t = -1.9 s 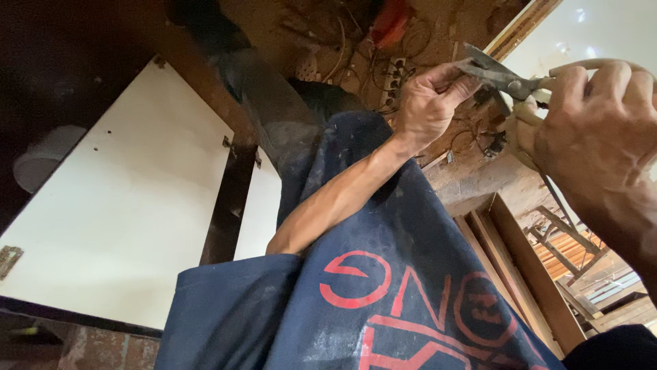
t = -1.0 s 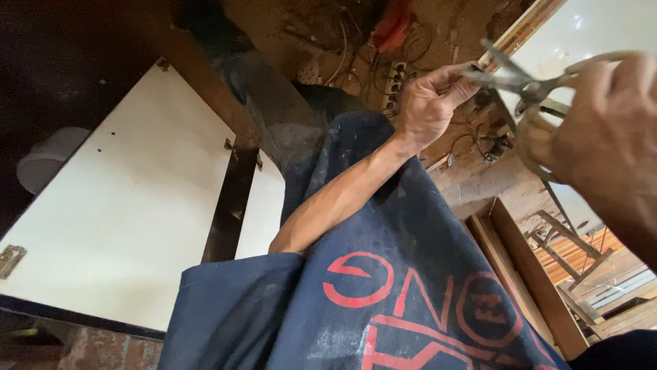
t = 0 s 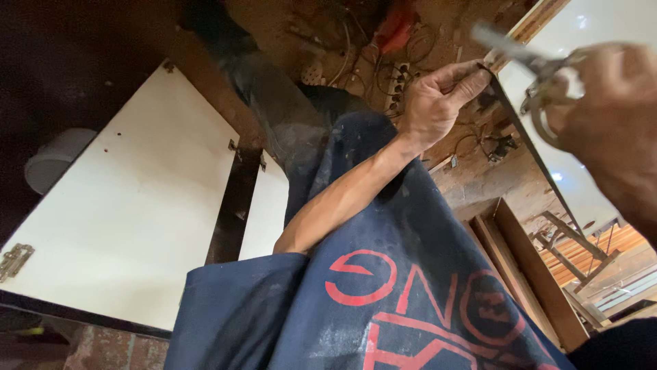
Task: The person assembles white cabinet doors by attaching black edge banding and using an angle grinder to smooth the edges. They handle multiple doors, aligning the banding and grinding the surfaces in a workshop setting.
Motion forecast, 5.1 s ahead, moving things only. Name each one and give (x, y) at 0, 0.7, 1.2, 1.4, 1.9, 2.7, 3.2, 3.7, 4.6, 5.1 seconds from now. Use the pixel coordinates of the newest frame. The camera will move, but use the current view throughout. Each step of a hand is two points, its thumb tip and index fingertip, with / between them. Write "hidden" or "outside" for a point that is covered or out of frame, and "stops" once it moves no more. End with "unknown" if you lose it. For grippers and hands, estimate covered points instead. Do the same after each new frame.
large metal scissors: (544, 70) (526, 94) (535, 89) (595, 73) (525, 153) outside (503, 282) (532, 242) (563, 217) (559, 214)
left hand: (480, 83)/(485, 73) (480, 84)/(483, 68) (485, 85)/(489, 71) (487, 79)/(490, 71) (432, 35)/(436, 52) (397, 92)/(375, 109) (512, 241)/(511, 231) (575, 230)/(587, 227) (570, 222)/(576, 224) (577, 226)/(582, 227)
right hand: (550, 95)/(587, 81) (532, 120)/(588, 112) (552, 111)/(589, 117) (563, 95)/(596, 98) (510, 139)/(524, 152) (623, 90)/(577, 69) (496, 271)/(485, 264) (519, 236)/(513, 230) (539, 202)/(556, 201) (544, 199)/(553, 200)

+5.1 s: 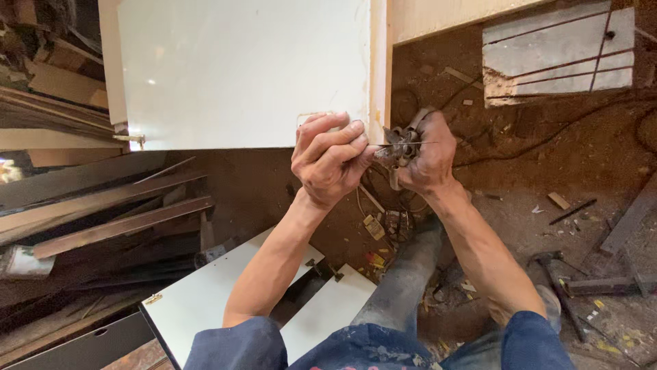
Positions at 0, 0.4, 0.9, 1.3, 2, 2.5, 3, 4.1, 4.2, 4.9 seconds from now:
large metal scissors: (402, 146) (403, 146) (406, 146) (406, 145) (473, 182) (522, 168) (560, 158) (560, 158) (560, 158) hidden
red and grey angle grinder: (466, 259) (466, 259) (466, 259) (466, 259) (466, 259) (466, 259) (466, 259) outside outside (492, 256)
left hand: (379, 145)/(362, 143) (381, 146)/(362, 145) (378, 146)/(364, 147) (378, 145)/(364, 147) (360, 161)/(330, 146) (482, 236)/(485, 233) (502, 242)/(490, 249) outside outside (377, 153)/(359, 133)
right hand: (380, 145)/(411, 131) (384, 135)/(414, 135) (397, 136)/(423, 135) (397, 135)/(426, 134) (495, 162)/(494, 168) (540, 201)/(554, 189) (458, 256)/(471, 260) outside outside (491, 251)/(446, 222)

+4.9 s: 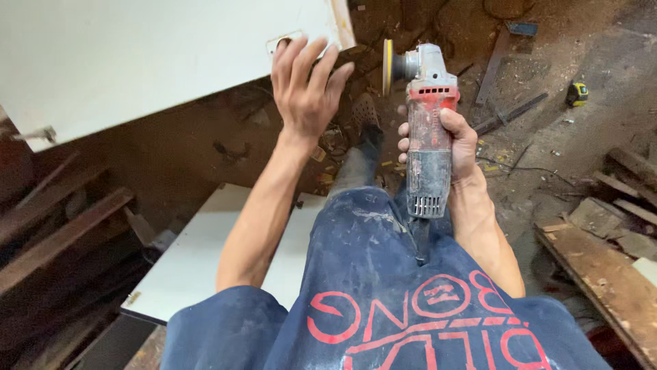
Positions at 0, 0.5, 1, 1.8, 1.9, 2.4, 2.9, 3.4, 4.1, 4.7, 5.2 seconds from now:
red and grey angle grinder: (431, 125) (439, 121) (449, 117) (446, 116) (445, 118) (411, 133) (386, 143) (389, 144) (389, 143) (392, 143) (395, 140)
left hand: (349, 63)/(332, 49) (354, 52)/(348, 49) (344, 64)/(351, 50) (344, 64)/(354, 51) (344, 63)/(350, 53) (349, 48)/(343, 54) (337, 51)/(337, 55) (348, 56)/(325, 63) (339, 50)/(340, 50) (341, 49)/(344, 51) (341, 47)/(338, 53)
right hand: (447, 111)/(406, 106) (441, 107)/(400, 108) (444, 105)/(405, 110) (444, 107)/(407, 107) (444, 107)/(409, 106) (431, 113)/(399, 105) (421, 118)/(388, 111) (418, 120)/(392, 117) (420, 119)/(389, 111) (422, 118)/(391, 112) (424, 116)/(395, 112)

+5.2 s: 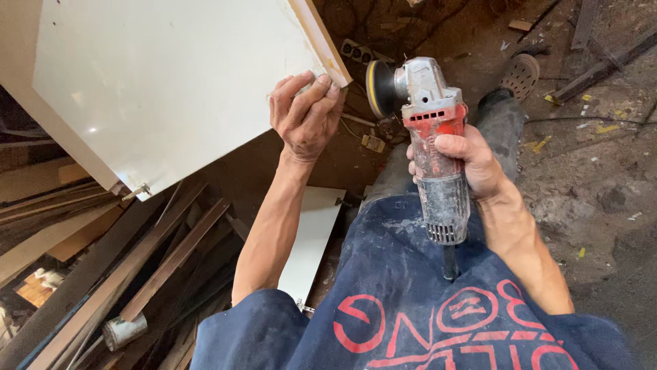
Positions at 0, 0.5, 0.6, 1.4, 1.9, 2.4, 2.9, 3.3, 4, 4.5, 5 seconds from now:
red and grey angle grinder: (436, 146) (431, 146) (436, 145) (457, 149) (438, 140) (436, 142) (439, 141) (426, 143) (427, 143) (466, 136) (338, 156)
left hand: (337, 84)/(334, 92) (340, 80)/(338, 88) (348, 82)/(337, 85) (356, 67)/(337, 55) (352, 70)/(345, 64) (341, 75)/(338, 69) (327, 78)/(323, 79) (326, 83)/(325, 74) (323, 86)/(326, 78) (329, 55)/(316, 54) (379, 232)/(366, 172)
right hand: (443, 140)/(415, 131) (438, 142)/(412, 131) (440, 139)/(417, 134) (464, 141)/(431, 124) (447, 132)/(415, 120) (445, 133)/(416, 125) (447, 132)/(419, 130) (430, 139)/(403, 129) (432, 139)/(405, 126) (516, 83)/(447, 102) (337, 125)/(318, 132)

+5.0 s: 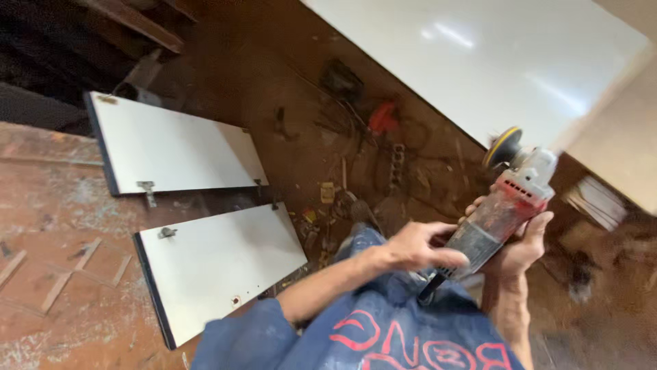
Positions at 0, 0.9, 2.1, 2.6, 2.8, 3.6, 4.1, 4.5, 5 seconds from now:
red and grey angle grinder: (500, 214) (316, 20) outside (231, 4) (233, 4) (230, 0) outside (231, 5) outside
left hand: (461, 262)/(461, 229) (301, 70)/(305, 46) outside outside/(293, 9) outside/(291, 8) outside/(290, 4) outside/(292, 13) outside/(292, 8) outside
right hand: (558, 217)/(498, 192) (334, 3)/(317, 13) outside/(234, 2) outside/(238, 5) outside/(239, 4) outside/(240, 3) outside/(243, 0) outside/(240, 9) outside

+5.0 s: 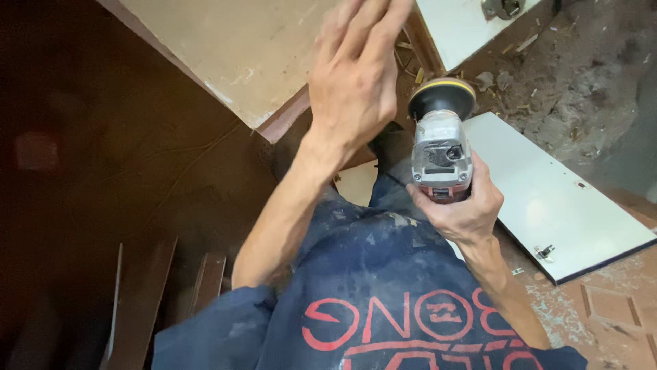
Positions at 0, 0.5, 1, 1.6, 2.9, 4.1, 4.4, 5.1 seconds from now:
red and grey angle grinder: (441, 166) (442, 166) (441, 169) (446, 168) (443, 181) (410, 159) (409, 154) (408, 149)
left hand: (383, 52)/(398, 3) (375, 43)/outside (374, 42)/outside (373, 39)/outside (407, 64)/(414, 15) (333, 127)/(337, 116) (332, 129)/(334, 117) (332, 133)/(333, 123)
right hand: (411, 185)/(459, 144) (411, 186)/(460, 145) (411, 188)/(461, 148) (413, 188)/(459, 150) (415, 204)/(459, 165) (389, 166)/(437, 145) (391, 162)/(437, 141) (396, 160)/(437, 135)

